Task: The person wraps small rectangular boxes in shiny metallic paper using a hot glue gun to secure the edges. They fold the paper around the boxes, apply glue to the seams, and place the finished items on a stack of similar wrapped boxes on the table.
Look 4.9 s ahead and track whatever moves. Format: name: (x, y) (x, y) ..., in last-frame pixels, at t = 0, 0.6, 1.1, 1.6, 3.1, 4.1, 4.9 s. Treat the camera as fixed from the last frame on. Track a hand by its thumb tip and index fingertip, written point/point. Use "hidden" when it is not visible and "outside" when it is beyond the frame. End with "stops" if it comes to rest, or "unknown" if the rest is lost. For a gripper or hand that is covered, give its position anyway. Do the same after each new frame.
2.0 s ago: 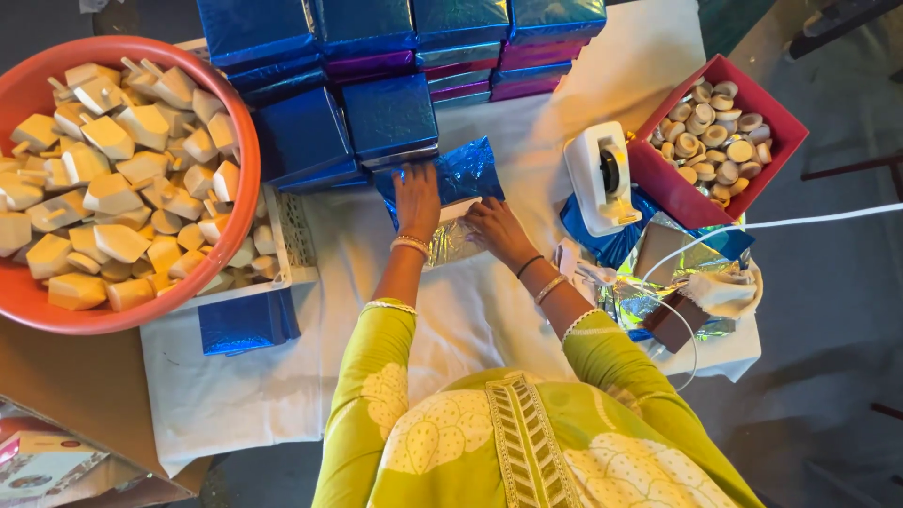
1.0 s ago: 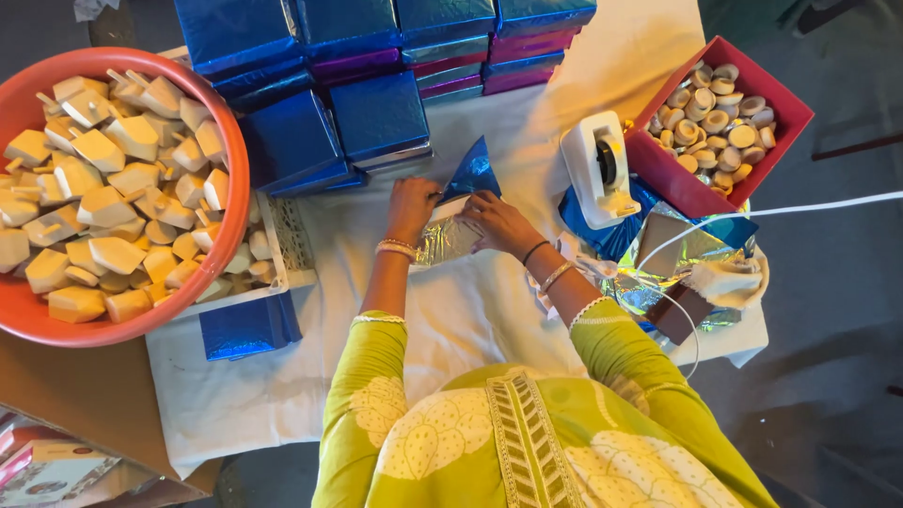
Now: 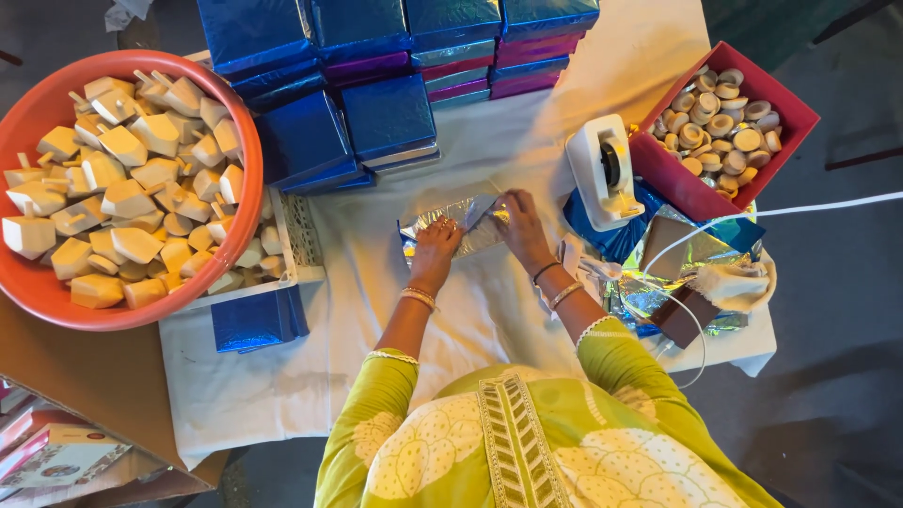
left hand: (454, 242)/(462, 228) (455, 244)/(462, 227) (453, 245)/(462, 233) (382, 231)/(380, 210) (447, 259)/(456, 239) (469, 259)/(468, 238) (455, 253)/(454, 236)
right hand: (488, 222)/(492, 205) (515, 215)/(507, 213) (472, 245)/(460, 230) (465, 260)/(457, 234) (468, 259)/(467, 243) (636, 193)/(640, 196) (616, 194)/(622, 197)

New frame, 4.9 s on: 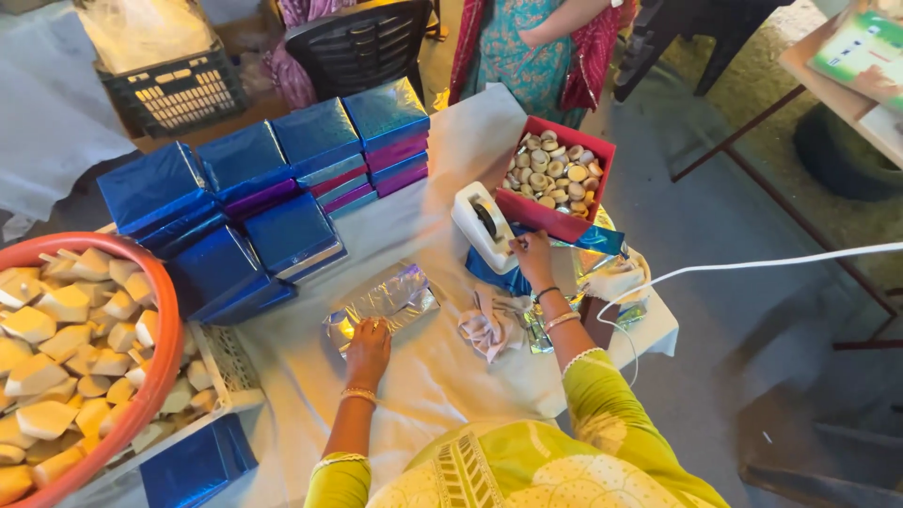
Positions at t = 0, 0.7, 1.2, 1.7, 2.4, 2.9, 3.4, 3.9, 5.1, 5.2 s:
small box in silver and blue foil wrapping paper: (381, 308) (376, 299) (372, 297) (373, 297) (375, 300) (374, 301) (377, 300) (379, 294) (387, 291) (391, 293)
left hand: (389, 334)/(384, 318) (374, 331)/(376, 310) (371, 325)/(373, 307) (374, 329)/(375, 310) (376, 330)/(377, 312) (375, 332)/(377, 313) (376, 332)/(378, 313) (370, 307)/(364, 295) (382, 293)/(361, 272) (380, 290)/(365, 276)
right hand: (511, 241)/(517, 242) (510, 240)/(518, 240) (512, 244)/(513, 246) (475, 286)/(478, 282) (394, 298)/(399, 297) (392, 304)/(405, 287) (400, 308)/(405, 289) (426, 316)/(429, 318) (407, 294)/(405, 269) (405, 295)/(405, 269)

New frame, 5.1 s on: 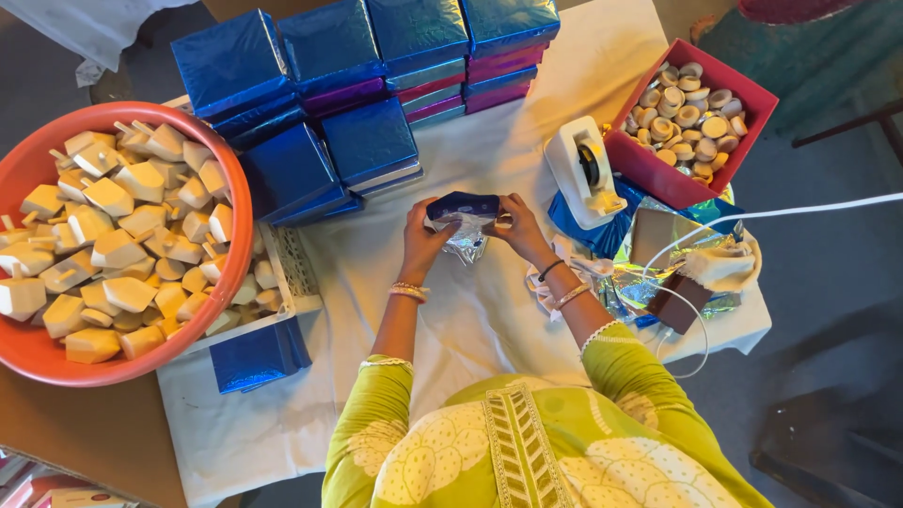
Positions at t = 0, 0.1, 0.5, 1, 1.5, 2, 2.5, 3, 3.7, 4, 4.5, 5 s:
left hand: (457, 225)/(440, 198) (456, 221)/(443, 203) (456, 219)/(446, 202) (458, 219)/(445, 204) (452, 219)/(444, 209) (453, 215)/(444, 212) (454, 214)/(444, 214) (455, 213)/(444, 215) (468, 220)/(445, 206) (465, 216)/(439, 196) (465, 215)/(439, 194) (455, 203)/(436, 192)
right hand: (482, 230)/(485, 203) (481, 232)/(486, 203) (476, 220)/(482, 207) (483, 217)/(490, 202) (479, 219)/(486, 203) (474, 225)/(499, 209) (474, 221)/(480, 210) (487, 224)/(487, 212) (474, 212)/(491, 200) (480, 213)/(489, 203) (470, 220)/(471, 210) (464, 221)/(463, 215)

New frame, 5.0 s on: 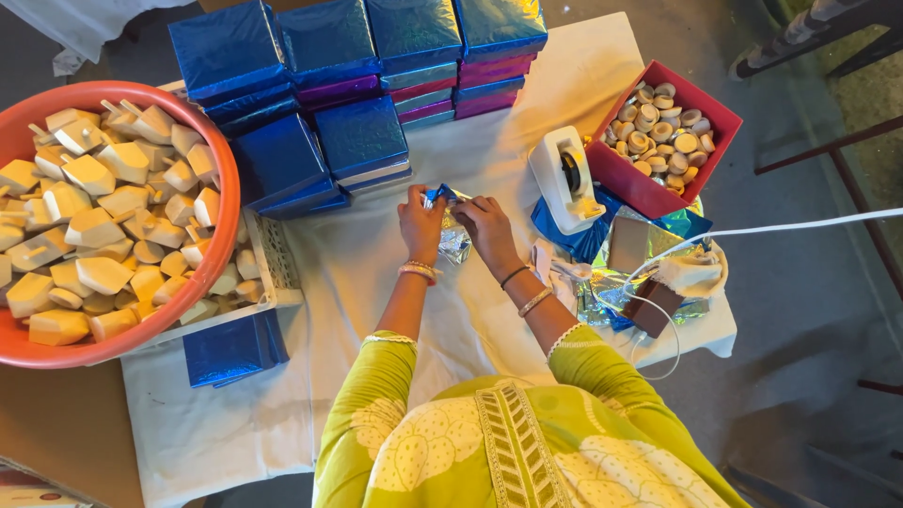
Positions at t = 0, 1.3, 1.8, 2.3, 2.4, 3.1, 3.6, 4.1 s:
left hand: (448, 202)/(429, 190) (443, 222)/(444, 216) (463, 238)/(462, 214) (467, 248)/(462, 211) (467, 248)/(462, 215) (468, 249)/(462, 213) (467, 250)/(463, 224) (459, 244)/(456, 221)
right hand: (458, 217)/(457, 211) (461, 221)/(446, 207) (470, 216)/(466, 198) (484, 204)/(479, 183) (475, 202)/(469, 178) (478, 201)/(466, 179) (466, 214)/(458, 206) (470, 222)/(459, 212)

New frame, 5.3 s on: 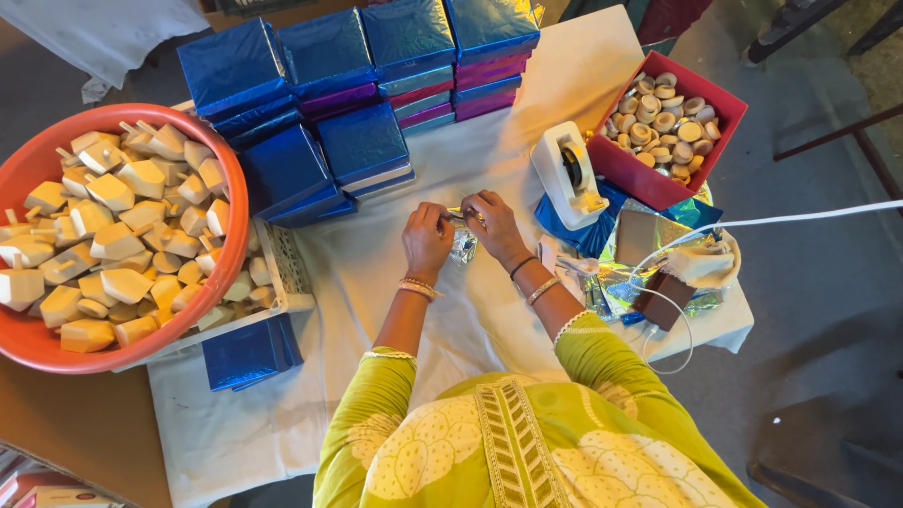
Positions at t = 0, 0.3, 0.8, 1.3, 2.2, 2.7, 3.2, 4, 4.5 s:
left hand: (444, 220)/(446, 216) (447, 216)/(441, 210) (452, 220)/(447, 207) (447, 224)/(448, 218) (437, 233)/(440, 215) (444, 240)/(457, 218) stops
right hand: (469, 215)/(465, 208) (465, 213)/(466, 203) (466, 213)/(463, 207) (467, 221)/(466, 214) (469, 230)/(464, 219) (467, 231)/(469, 223) (537, 225)/(539, 220) (592, 192)/(599, 192) (593, 210)/(605, 208)

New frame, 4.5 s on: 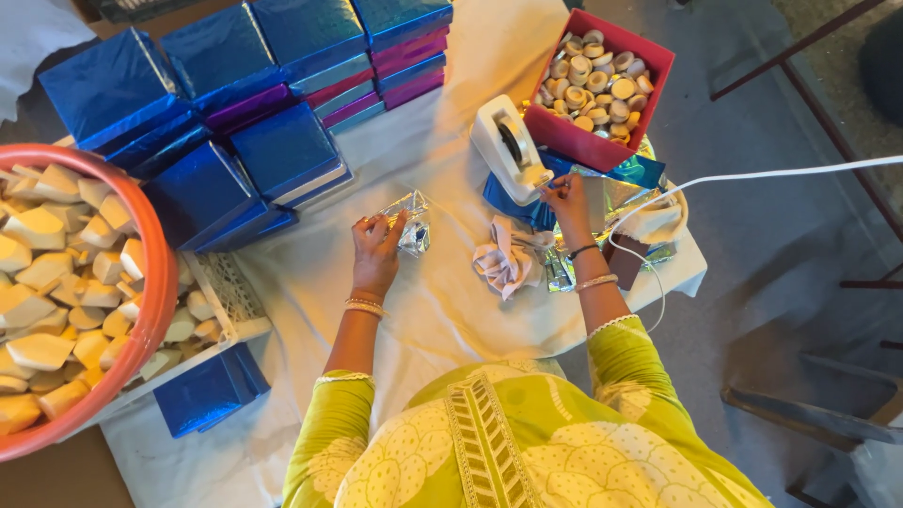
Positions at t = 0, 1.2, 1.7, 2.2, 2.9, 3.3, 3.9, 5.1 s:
left hand: (389, 242)/(406, 211) (394, 244)/(408, 215) (395, 245)/(409, 218) (396, 241)/(405, 216) (389, 216)/(368, 195) (385, 237)/(378, 227) (417, 236)/(373, 195) (391, 209)/(378, 196)
right hand: (543, 187)/(555, 183) (413, 211)/(418, 205) (421, 217)/(416, 206) (426, 220)/(413, 208) (464, 221)/(463, 204) (432, 243)/(434, 214) (428, 225)/(422, 196) (425, 225)/(419, 197)

